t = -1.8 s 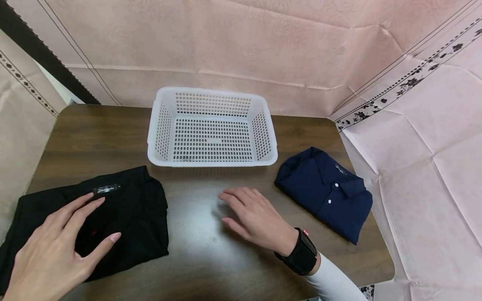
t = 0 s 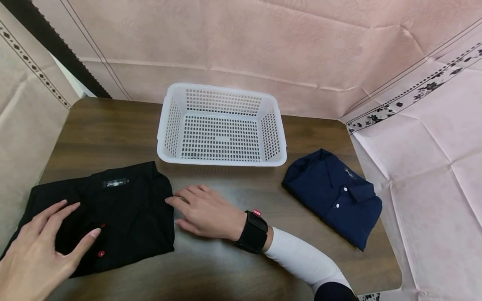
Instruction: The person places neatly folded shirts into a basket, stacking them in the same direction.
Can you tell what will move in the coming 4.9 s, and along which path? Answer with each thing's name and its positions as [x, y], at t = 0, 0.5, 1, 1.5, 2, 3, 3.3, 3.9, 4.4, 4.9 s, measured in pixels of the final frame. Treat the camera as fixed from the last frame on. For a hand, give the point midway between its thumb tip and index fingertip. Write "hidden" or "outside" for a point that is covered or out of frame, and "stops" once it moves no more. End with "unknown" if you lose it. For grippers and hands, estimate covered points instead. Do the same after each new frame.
folded black shirt with red buttons: [101, 218] [101, 218] [103, 217] [112, 218] [127, 220] [179, 222] [191, 220] [206, 218] [210, 218] [210, 218]
left hand: [84, 217] [61, 219] [61, 221] [75, 224] [90, 226] [145, 230] [160, 230] [177, 228] [176, 223] [150, 207]
right hand: [170, 211] [157, 215] [154, 220] [164, 222] [177, 226] [222, 228] [232, 228] [245, 227] [250, 222] [263, 201]

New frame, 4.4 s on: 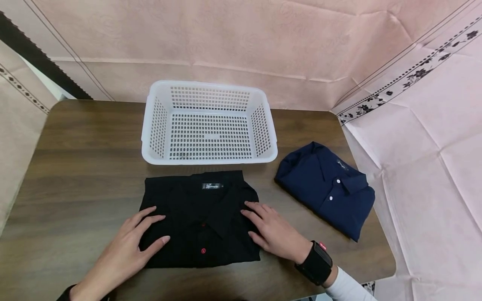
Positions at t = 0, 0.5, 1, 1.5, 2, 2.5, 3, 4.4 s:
folded black shirt with red buttons: [201, 219] [201, 220] [201, 220] [201, 220] [202, 223] [202, 225] [204, 227] [215, 214]
left hand: [165, 227] [137, 212] [142, 210] [157, 209] [168, 212] [168, 213] [168, 213] [174, 198]
right hand: [243, 221] [256, 199] [249, 201] [235, 205] [224, 211] [221, 214] [227, 214] [250, 205]

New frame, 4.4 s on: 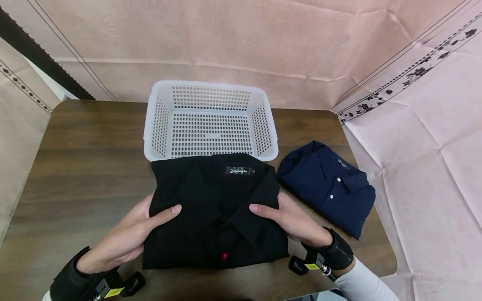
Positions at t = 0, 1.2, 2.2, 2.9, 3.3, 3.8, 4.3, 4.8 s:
folded black shirt with red buttons: [217, 212] [221, 172] [221, 150] [219, 138] [218, 130] [216, 120] [215, 115] [212, 117]
left hand: [177, 196] [183, 159] [186, 132] [184, 119] [184, 111] [184, 104] [184, 99] [183, 103]
right hand: [251, 203] [255, 165] [253, 139] [249, 127] [248, 119] [244, 109] [242, 103] [238, 107]

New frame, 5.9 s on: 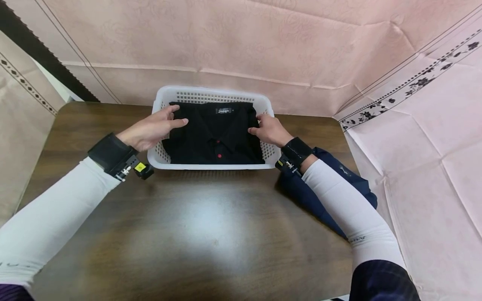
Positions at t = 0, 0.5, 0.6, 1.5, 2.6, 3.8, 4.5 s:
folded navy shirt with white buttons: [331, 191] [331, 191] [331, 191] [331, 191] [331, 191] [329, 191] [314, 202]
left hand: [180, 112] [184, 119] [185, 122] [211, 140] [265, 181] [260, 196] [246, 196]
right hand: [250, 124] [265, 121] [267, 122] [285, 138] [309, 161] [305, 179] [289, 195]

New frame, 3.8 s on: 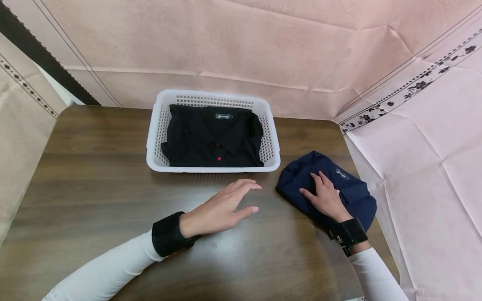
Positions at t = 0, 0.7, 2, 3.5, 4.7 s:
folded navy shirt with white buttons: [328, 194] [313, 205] [262, 222] [232, 225] [230, 226]
left hand: [257, 199] [244, 198] [224, 201] [167, 204] [193, 221]
right hand: [304, 181] [288, 197] [233, 228] [285, 203] [255, 217]

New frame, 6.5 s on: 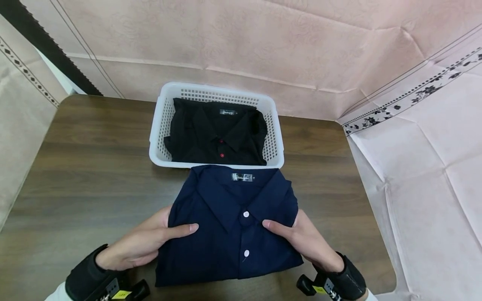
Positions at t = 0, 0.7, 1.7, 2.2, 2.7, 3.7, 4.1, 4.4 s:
folded navy shirt with white buttons: [232, 224] [239, 202] [233, 160] [230, 142] [229, 129] [220, 125] [218, 130] [217, 132]
left hand: [195, 213] [199, 191] [198, 151] [199, 134] [198, 122] [194, 115] [181, 115] [181, 112]
right hand: [266, 217] [276, 196] [267, 152] [262, 137] [258, 123] [254, 125] [253, 127] [259, 119]

